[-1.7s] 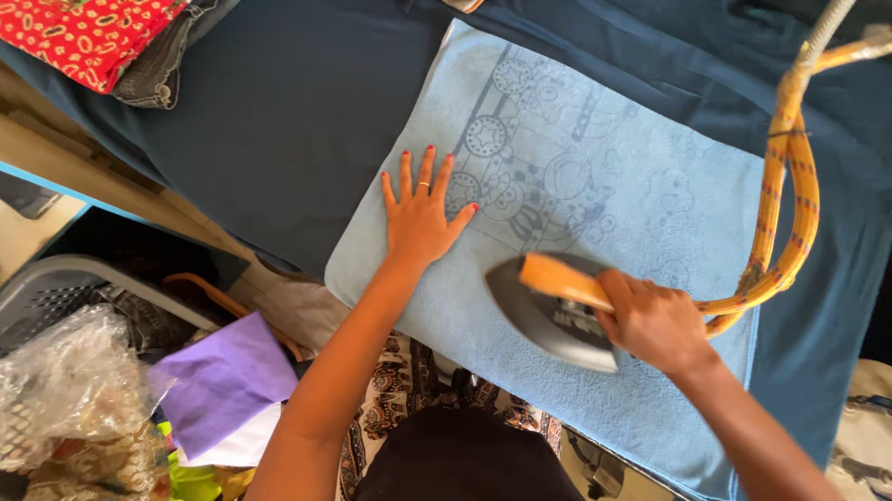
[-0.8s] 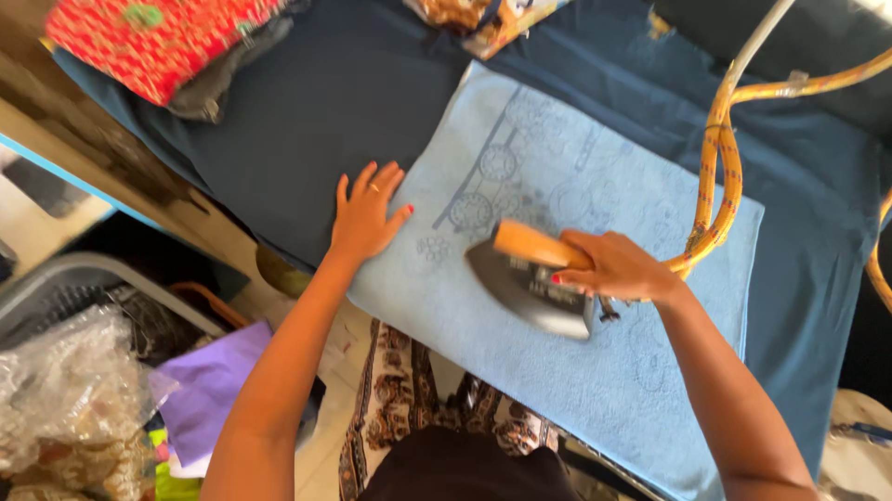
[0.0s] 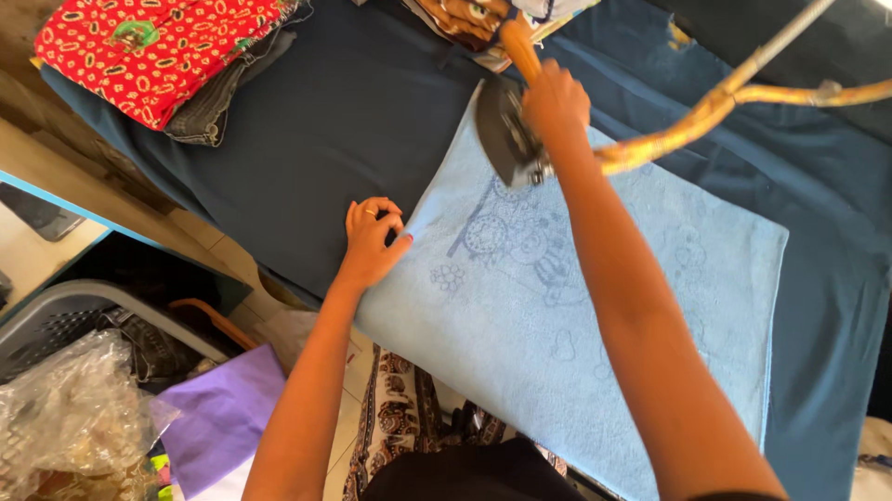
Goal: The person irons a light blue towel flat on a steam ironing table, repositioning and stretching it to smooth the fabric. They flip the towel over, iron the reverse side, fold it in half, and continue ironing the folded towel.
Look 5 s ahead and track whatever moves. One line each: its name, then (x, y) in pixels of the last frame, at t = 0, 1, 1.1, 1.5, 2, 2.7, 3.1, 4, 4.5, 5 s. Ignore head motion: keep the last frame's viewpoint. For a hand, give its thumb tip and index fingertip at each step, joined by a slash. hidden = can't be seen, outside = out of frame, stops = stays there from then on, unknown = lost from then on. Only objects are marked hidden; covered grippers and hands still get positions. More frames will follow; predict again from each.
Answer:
light blue printed towel: (574, 292) (574, 292) (574, 292) (574, 292) (574, 292) (574, 292) (579, 302) (624, 312) (676, 263) (740, 204)
steam iron with orange handle: (513, 122) (449, 321) (461, 315) (599, 374) (771, 243) (818, 227) (827, 219) stops
left hand: (413, 238)/(400, 235) (394, 230)/(409, 213) (389, 236)/(414, 225) (377, 241)/(393, 232) (383, 259)/(367, 250) (487, 150)/(516, 108) (492, 148)/(519, 109) (388, 102)/(383, 81) unknown
right hand: (522, 87)/(544, 76) (490, 305)/(482, 280) (498, 306)/(491, 278) (656, 367)/(653, 348) (819, 231)/(847, 215) (837, 201)/(882, 175) (714, 234)/(724, 206) outside unknown

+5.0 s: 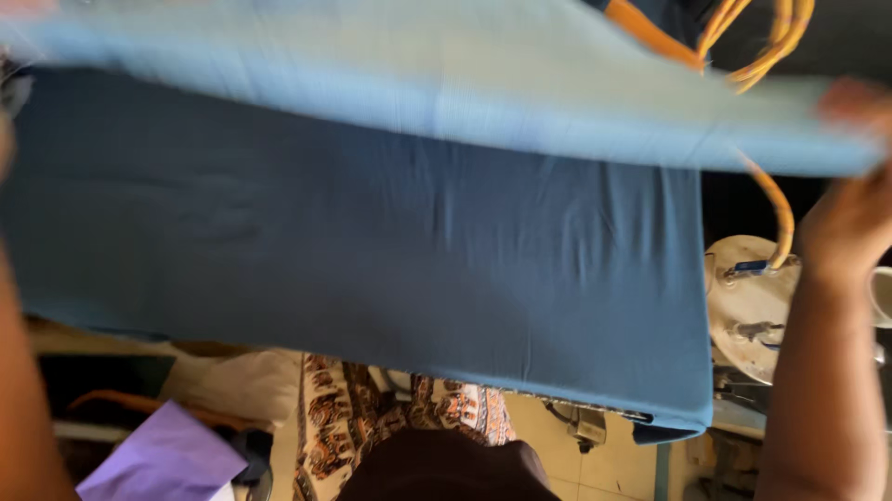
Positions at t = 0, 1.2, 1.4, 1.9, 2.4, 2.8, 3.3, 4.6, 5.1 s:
light blue printed towel: (446, 77) (451, 237) (451, 237) (454, 230) (440, 231) (431, 225) stops
steam iron with orange handle: (655, 31) (655, 31) (655, 31) (655, 31) (655, 31) (601, 38) (653, 77) (529, 177) (466, 99)
left hand: (65, 99)/(108, 90) (246, 303)/(258, 288) (375, 218)/(369, 173) (295, 114)/(276, 88) (296, 69)/(278, 63) (456, 155)/(458, 100) (534, 218)/(535, 169) (246, 214)/(230, 202) (248, 213)/(232, 223)
right hand: (864, 133)/(805, 133) (608, 330)/(600, 299) (513, 262)/(510, 219) (575, 192)/(585, 160) (574, 104)/(574, 88) (647, 56)/(660, 35) (680, 81)/(705, 58) (562, 170)/(563, 149) (498, 78)/(521, 68)

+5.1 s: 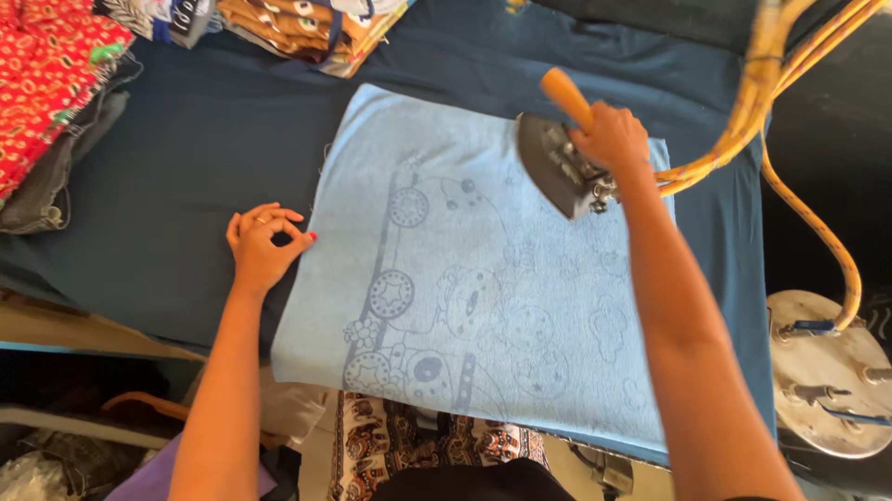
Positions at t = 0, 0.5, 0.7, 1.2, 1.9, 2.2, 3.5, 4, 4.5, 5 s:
steam iron with orange handle: (562, 157) (515, 168) (505, 153) (496, 199) (477, 157) (450, 165) (427, 247) (406, 244) (394, 356) (555, 272)
left hand: (315, 238)/(300, 246) (313, 237)/(301, 244) (314, 232)/(303, 240) (343, 149)/(322, 150) (368, 94)/(355, 92) (360, 81)/(355, 81) (329, 284)/(298, 292) (303, 271)/(297, 284) (298, 270)/(291, 283) (280, 283)/(271, 290)
right hand: (567, 127)/(589, 118) (522, 133)/(550, 133) (512, 123)/(523, 111) (490, 184)/(513, 164) (479, 125)/(511, 122) (448, 138)/(472, 124) (412, 226)/(433, 208) (388, 229)/(402, 214) (378, 366)/(397, 327) (552, 243)/(589, 231)

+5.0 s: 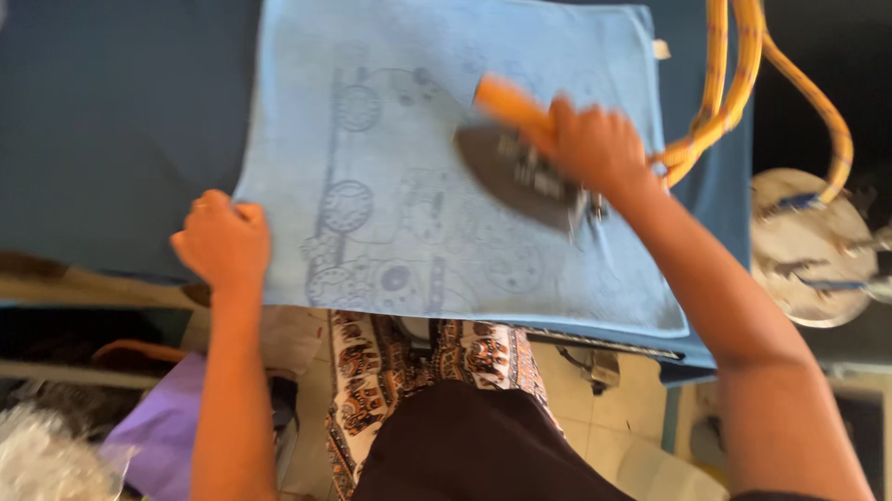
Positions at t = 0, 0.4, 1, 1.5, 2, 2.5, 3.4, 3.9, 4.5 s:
steam iron with orange handle: (527, 167) (576, 107) (632, 274) (643, 63) (606, 103) (579, 45) (487, 44) (454, 122) (409, 64)
left hand: (235, 207)/(227, 214) (232, 210)/(217, 166) (415, 181)/(385, 125) (416, 182)/(388, 128) (419, 180)/(393, 127) (421, 175)/(394, 123) (425, 171)/(401, 126) (349, 129)/(317, 94) (267, 183)/(253, 154)
right hand: (520, 131)/(561, 114) (592, 81)/(596, 86) (669, 283)/(655, 262) (669, 36)/(686, 29) (643, 92)/(634, 75) (607, 19)/(606, 13) outside (476, 108)/(477, 79) (432, 22)/(462, 9)

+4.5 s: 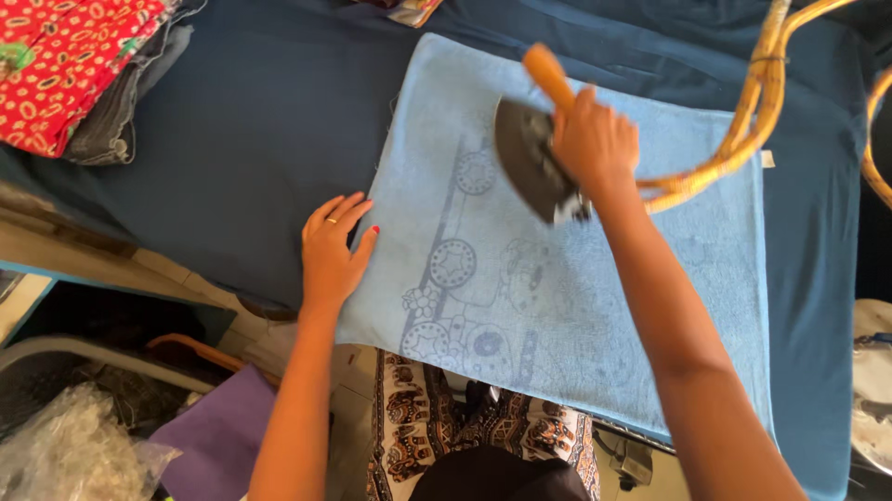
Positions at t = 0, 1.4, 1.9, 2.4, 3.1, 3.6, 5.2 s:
light blue printed towel: (564, 244) (564, 244) (564, 244) (564, 244) (564, 244) (564, 244) (541, 255)
steam iron with orange handle: (538, 150) (548, 343) (685, 187) (713, 277) (805, 158) (824, 144) (824, 144)
left hand: (373, 228)/(368, 201) (392, 263)/(388, 217) (380, 266)/(376, 221) (375, 265)/(364, 227) (359, 251)/(357, 234) (360, 221)/(333, 180) unknown
right hand: (554, 110)/(584, 102) (533, 353)/(555, 319) (669, 141)/(714, 139) (703, 248)/(723, 233) (809, 121)/(855, 138) unknown

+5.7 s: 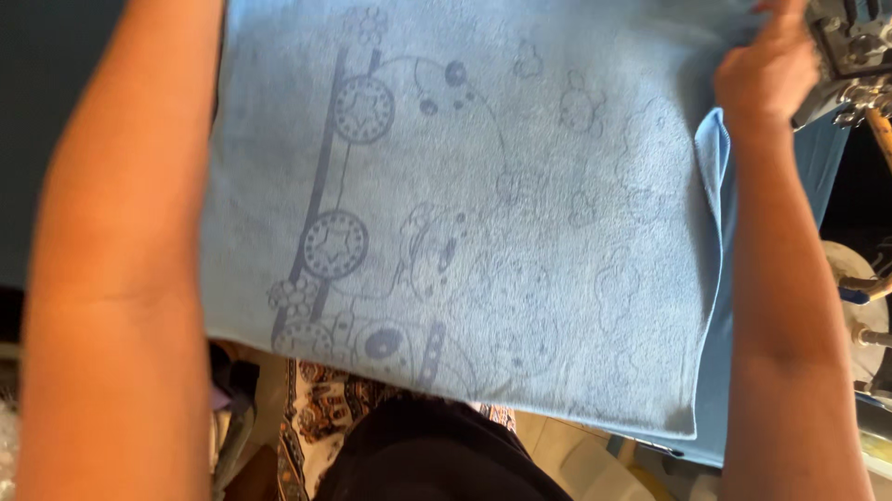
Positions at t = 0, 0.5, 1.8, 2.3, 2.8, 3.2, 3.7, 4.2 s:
light blue printed towel: (467, 202) (450, 259) (454, 241) (477, 254) (476, 133) (476, 133) (475, 141) (479, 143)
right hand: (761, 50)/outside (793, 285)/(805, 284) (710, 247)/(732, 222) (805, 250)/(824, 250) (783, 78)/(834, 47) (672, 251)/(684, 227) (724, 238)/(741, 229) (712, 256)/(729, 244)

